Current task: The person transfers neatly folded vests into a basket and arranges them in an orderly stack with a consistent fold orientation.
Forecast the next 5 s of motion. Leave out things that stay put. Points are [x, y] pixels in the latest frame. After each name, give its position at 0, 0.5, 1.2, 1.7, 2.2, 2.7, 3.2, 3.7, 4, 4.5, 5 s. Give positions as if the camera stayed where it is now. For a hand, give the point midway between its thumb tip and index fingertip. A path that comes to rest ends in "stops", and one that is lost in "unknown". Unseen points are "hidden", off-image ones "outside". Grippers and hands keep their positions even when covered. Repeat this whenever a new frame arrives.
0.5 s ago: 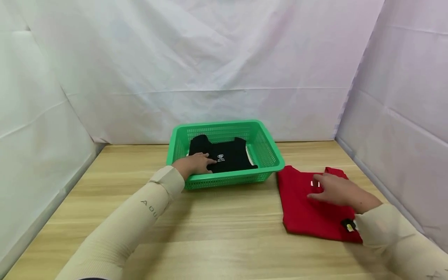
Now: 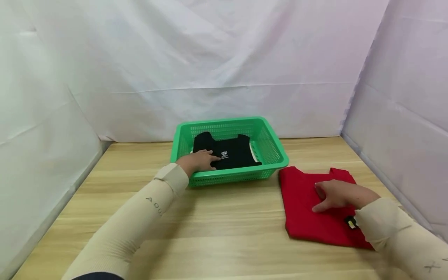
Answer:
folded red vest: [325, 208] [310, 225] [280, 239] [261, 242] [246, 242] [245, 242] [243, 240] stops
right hand: [320, 207] [305, 225] [272, 241] [252, 244] [237, 244] [237, 244] [235, 243] [232, 243] [236, 239] [241, 224] [258, 199]

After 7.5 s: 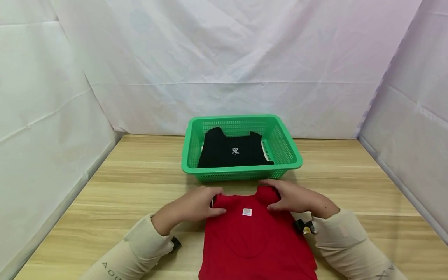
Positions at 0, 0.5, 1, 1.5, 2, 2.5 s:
folded red vest: [253, 239] [253, 239] [249, 238] [247, 238] [247, 240] [245, 232]
left hand: [224, 211] [223, 216] [219, 214] [216, 221] [213, 226] [221, 218]
right hand: [264, 199] [268, 212] [275, 218] [273, 219] [272, 221] [265, 214]

